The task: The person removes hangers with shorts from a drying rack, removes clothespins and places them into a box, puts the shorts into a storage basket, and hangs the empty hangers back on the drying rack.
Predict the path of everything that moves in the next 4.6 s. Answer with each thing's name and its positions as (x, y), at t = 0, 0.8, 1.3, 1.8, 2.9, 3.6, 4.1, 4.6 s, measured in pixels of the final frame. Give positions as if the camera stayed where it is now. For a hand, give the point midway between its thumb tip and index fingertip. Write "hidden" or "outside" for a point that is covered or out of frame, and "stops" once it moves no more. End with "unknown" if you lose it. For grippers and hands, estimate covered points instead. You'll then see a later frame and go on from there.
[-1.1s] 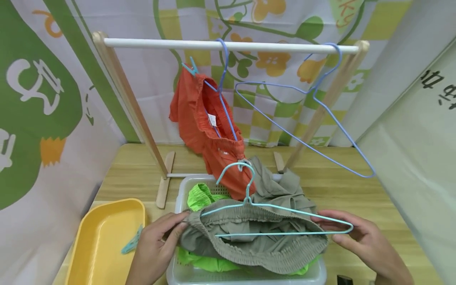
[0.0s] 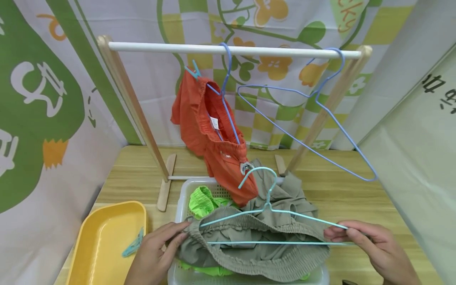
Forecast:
gray-green shorts: (258, 236) (258, 237) (261, 236) (263, 236) (263, 235) (262, 234) (263, 233) (267, 233)
mint green wire hanger: (272, 224) (317, 222) (371, 159) (326, 131) (295, 122) (303, 121) stops
left hand: (193, 228) (195, 232) (208, 239) (212, 236) (210, 229) (211, 225) stops
right hand: (342, 227) (394, 236) (410, 226) (377, 197) (345, 169) (310, 201) (300, 197) (307, 202)

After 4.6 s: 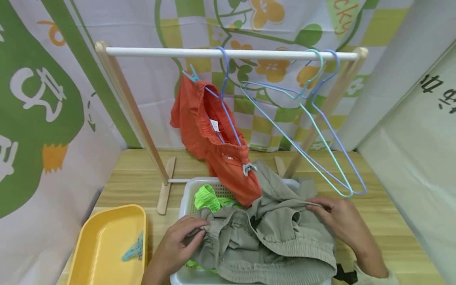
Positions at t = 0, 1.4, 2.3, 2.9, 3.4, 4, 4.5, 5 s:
gray-green shorts: (267, 235) (261, 241) (272, 246) (269, 243) stops
left hand: (211, 226) (213, 228) (282, 204) (268, 185) (265, 188) (263, 180) (269, 199) (257, 234)
right hand: (307, 204) (273, 231) (294, 234) (288, 238) (287, 237) (287, 237) (295, 231) (305, 237)

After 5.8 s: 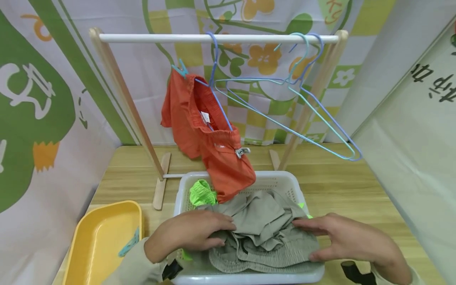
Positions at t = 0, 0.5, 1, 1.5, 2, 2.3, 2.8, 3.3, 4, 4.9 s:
gray-green shorts: (260, 231) (250, 228) (243, 231) (247, 233) stops
orange shorts: (204, 133) (204, 133) (204, 133) (204, 133) (204, 133) (198, 131) (196, 129) (192, 132) (184, 150) (174, 159)
blue wire hanger: (212, 97) (212, 97) (212, 97) (212, 97) (212, 97) (213, 97) (212, 97) (198, 98) (167, 101) (176, 111)
gray clothespin: (242, 152) (242, 152) (242, 152) (242, 152) (242, 152) (242, 152) (236, 153) (200, 163) (146, 165) (115, 157)
turquoise clothespin: (180, 68) (180, 68) (180, 68) (180, 68) (180, 68) (180, 68) (177, 65) (179, 62) (173, 60) (211, 83)
left hand: (233, 236) (227, 237) (221, 228) (204, 214) (229, 164) (242, 154) (236, 147) (210, 157) (167, 174) (122, 168)
right hand: (303, 240) (285, 239) (284, 241) (278, 216) (282, 222) (284, 216) (295, 203) (298, 198) stops

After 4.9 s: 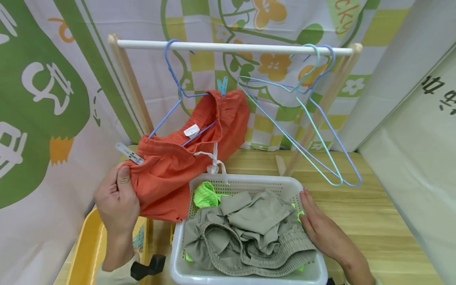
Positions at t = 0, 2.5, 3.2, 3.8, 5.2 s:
orange shorts: (184, 158) (242, 221) stops
blue wire hanger: (187, 112) (238, 179) (251, 191) stops
gray clothespin: (130, 154) (163, 183) (178, 187) (182, 188) (178, 189)
turquoise clothespin: (222, 86) (296, 172) (304, 192) (306, 193) (308, 195)
left hand: (134, 164) (164, 190) (175, 193) (182, 192) (179, 181)

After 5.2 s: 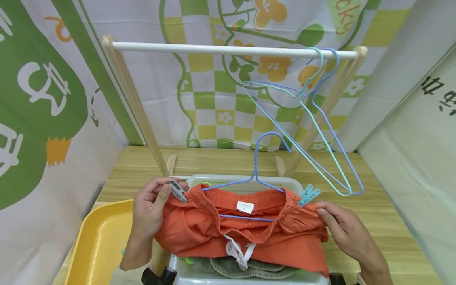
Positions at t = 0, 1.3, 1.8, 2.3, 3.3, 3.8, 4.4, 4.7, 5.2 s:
gray clothespin: (177, 191) (155, 190) (137, 203) (132, 223) (130, 232) stops
left hand: (179, 182) (154, 184) (147, 203) (143, 219) (234, 221) (311, 213) (321, 202) stops

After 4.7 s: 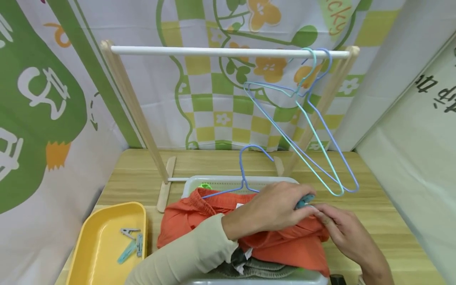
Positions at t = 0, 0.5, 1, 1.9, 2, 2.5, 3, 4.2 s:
turquoise clothespin: (305, 201) (302, 199) (300, 196) (239, 198) (227, 197) (175, 207) (137, 234) hidden
left hand: (318, 204) (316, 203) (319, 201) (251, 200) (238, 198) (186, 207) (150, 228) (167, 207)

